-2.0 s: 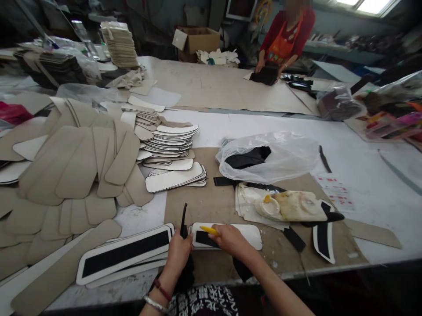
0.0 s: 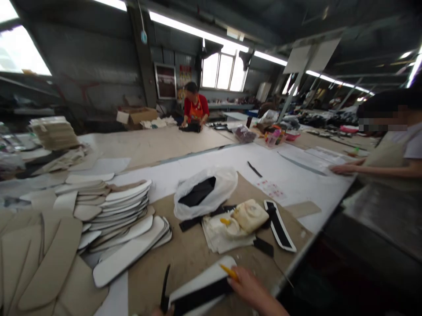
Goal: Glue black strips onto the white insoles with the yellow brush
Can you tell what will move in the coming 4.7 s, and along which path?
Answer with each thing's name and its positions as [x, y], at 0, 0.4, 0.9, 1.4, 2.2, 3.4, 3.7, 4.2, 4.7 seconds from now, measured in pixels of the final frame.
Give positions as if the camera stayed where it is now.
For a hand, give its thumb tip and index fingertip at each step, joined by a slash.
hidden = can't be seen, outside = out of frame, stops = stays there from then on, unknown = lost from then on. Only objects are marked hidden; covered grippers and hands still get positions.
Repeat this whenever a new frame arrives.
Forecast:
yellow glue brush: [230, 273] [231, 267] [230, 265] [232, 265] [239, 272] [241, 262] [239, 263] stops
bunch of black strips: [165, 297] [165, 306] [164, 307] [165, 306] [165, 308] outside outside stops
white insole with black strip: [203, 291] [202, 294] [201, 295] [203, 293] [204, 293] [193, 301] stops
left hand: [174, 297]/[174, 308] [173, 307]/outside [174, 307]/outside [174, 306]/outside [173, 309]/outside outside/[147, 313] outside outside outside
right hand: [229, 279]/[227, 275] [230, 273]/[230, 270] [228, 270]/[229, 270] [228, 271]/[231, 272] [238, 269]/[236, 270] [227, 259]/[232, 266] [226, 262]/[231, 268] [225, 263]/[233, 268] [223, 266]/[231, 271]

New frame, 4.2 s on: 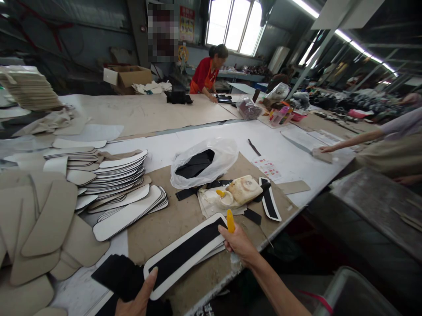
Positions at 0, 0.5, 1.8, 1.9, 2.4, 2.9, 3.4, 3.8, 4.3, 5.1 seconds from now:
yellow glue brush: [231, 226] [229, 225] [231, 231] [230, 232] [213, 236] [199, 242] [186, 249] [180, 249] [170, 272] [169, 256]
bunch of black strips: [122, 279] [120, 280] [106, 299] [105, 300] outside outside outside outside outside outside
white insole with black strip: [186, 255] [185, 255] [182, 260] [180, 263] [172, 284] [162, 289] [151, 305] [144, 305] [134, 303] [137, 293]
right hand: [218, 226]/[224, 230] [216, 228]/[222, 231] [219, 221]/[221, 232] [216, 224]/[218, 233] [198, 242]/[199, 247] [186, 245]/[184, 254] [169, 255]/[169, 265] [163, 265]/[172, 266] [158, 270]/[159, 272] [152, 270]/[166, 269]

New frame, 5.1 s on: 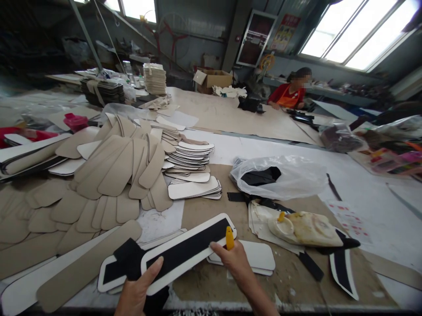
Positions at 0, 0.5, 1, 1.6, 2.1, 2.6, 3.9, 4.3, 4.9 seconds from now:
yellow glue brush: [230, 241] [233, 243] [217, 241] [221, 238] [199, 242] [275, 250] [291, 256] [254, 257] [294, 258]
bunch of black strips: [132, 260] [116, 268] [93, 280] [101, 274] [72, 271] [163, 252] [213, 240] stops
white insole with black strip: [189, 251] [182, 254] [170, 261] [174, 259] [153, 257] [148, 256] stops
left hand: [162, 257]/[160, 248] [144, 263]/[144, 251] [130, 266]/[124, 253] [135, 266]/[130, 252] [109, 264]/[104, 278] [190, 261]/[183, 282] [218, 247]/[217, 256] stops
right hand: [214, 242]/[224, 249] [219, 233]/[224, 247] [206, 240]/[213, 232] [217, 237]/[216, 234] [192, 243]/[196, 252] [266, 239]/[256, 242] [286, 249]/[282, 248] [252, 251]/[248, 251] [287, 252]/[284, 249]

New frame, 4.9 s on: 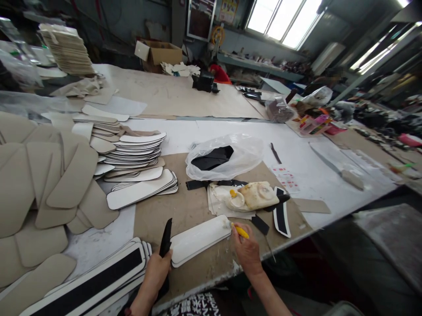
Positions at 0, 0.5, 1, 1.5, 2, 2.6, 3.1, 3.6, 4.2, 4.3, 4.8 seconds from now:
yellow glue brush: [240, 231] [238, 235] [173, 255] [196, 242] [225, 245] [231, 232] [226, 229] [228, 226] stops
bunch of black strips: [166, 244] [150, 255] [148, 268] [161, 266] [148, 263] [162, 241] [162, 243] stops
single black strip: hidden hidden hidden [178, 254] [192, 248] [199, 238] stops
left hand: [172, 249]/[172, 260] [159, 253]/[162, 253] [152, 255]/[171, 251] [178, 274]/[180, 271] [168, 262]/[164, 269] [175, 243]/[171, 259] [177, 243]/[173, 255] [179, 243]/[173, 254] stops
right hand: [234, 228]/[233, 226] [228, 235]/[225, 236] [155, 272]/[162, 268] [183, 238]/[187, 244] [212, 235]/[215, 243] [223, 229]/[224, 230] [223, 227]/[225, 231] stops

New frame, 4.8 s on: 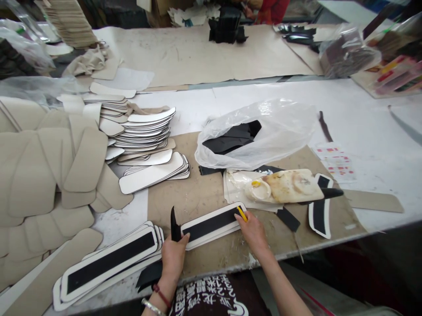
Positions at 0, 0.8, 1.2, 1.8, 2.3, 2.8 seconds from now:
yellow glue brush: [243, 215] [242, 213] [254, 217] [248, 212] [250, 213] [270, 226]
white insole: [212, 225] [212, 225] [213, 226] [214, 226] [214, 225] [220, 231]
single black strip: [211, 225] [210, 225] [212, 225] [213, 225] [214, 224] [221, 228]
left hand: [188, 233]/[184, 238] [188, 233]/[180, 236] [188, 233]/[182, 231] [189, 231]/[184, 230] [189, 230]/[183, 227] [181, 235]/[178, 230]
right hand: [238, 215]/[241, 220] [238, 215]/[241, 220] [244, 215]/[250, 217] [244, 211]/[247, 218] [244, 212]/[245, 216] [255, 222]/[258, 227]

